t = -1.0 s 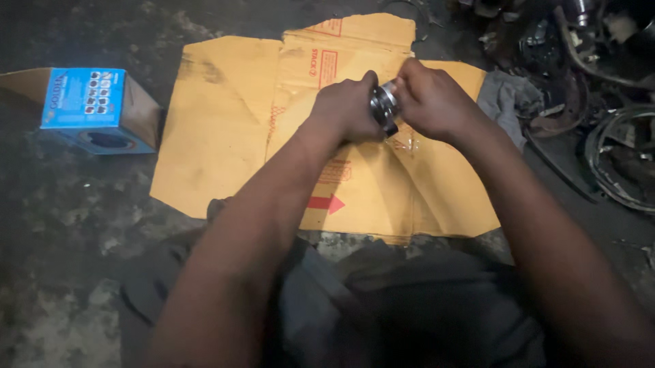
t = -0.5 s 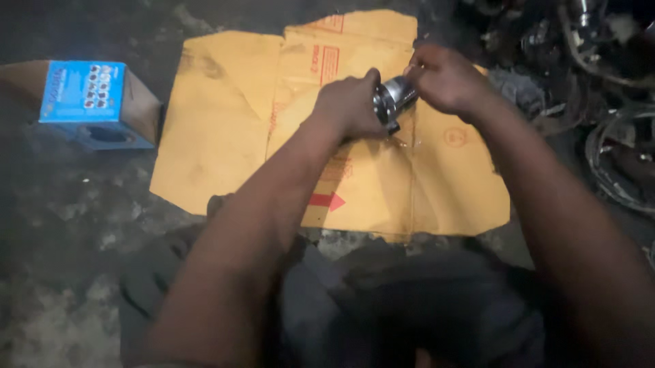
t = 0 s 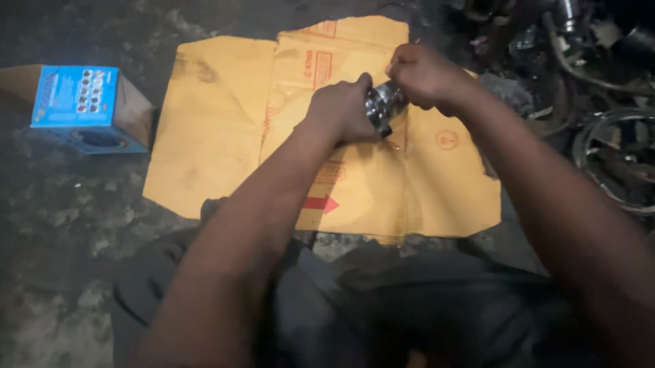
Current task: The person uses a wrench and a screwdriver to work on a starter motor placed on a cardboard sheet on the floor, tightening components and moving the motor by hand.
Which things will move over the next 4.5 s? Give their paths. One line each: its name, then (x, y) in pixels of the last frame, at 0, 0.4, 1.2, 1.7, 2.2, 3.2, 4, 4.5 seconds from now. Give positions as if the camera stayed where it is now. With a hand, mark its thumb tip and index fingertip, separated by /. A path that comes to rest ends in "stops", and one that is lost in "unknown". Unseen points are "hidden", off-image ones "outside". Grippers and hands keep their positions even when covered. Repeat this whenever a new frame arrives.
small silver wrench: hidden hidden (429, 100) hidden hidden (407, 84) (407, 99) (399, 121)
right hand: (390, 70)/(394, 78) (389, 100)/(393, 95) (434, 115)/(443, 107) (397, 99)/(409, 100) (389, 105)/(398, 102) (385, 114)/(402, 112) (403, 106)/(416, 113) (407, 127)/(409, 127)

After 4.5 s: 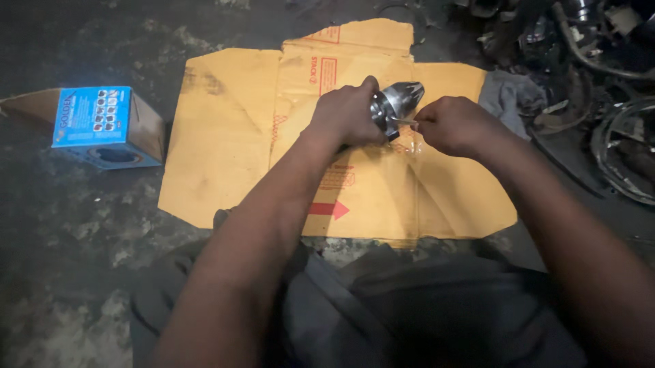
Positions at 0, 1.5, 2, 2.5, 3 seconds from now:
small silver wrench: (408, 123) (407, 115) (416, 129) (424, 142) (432, 154)
right hand: (417, 129)/(419, 129) (411, 119)/(425, 127) (412, 106)/(424, 96) (413, 116)/(420, 111) (439, 157)/(450, 149)

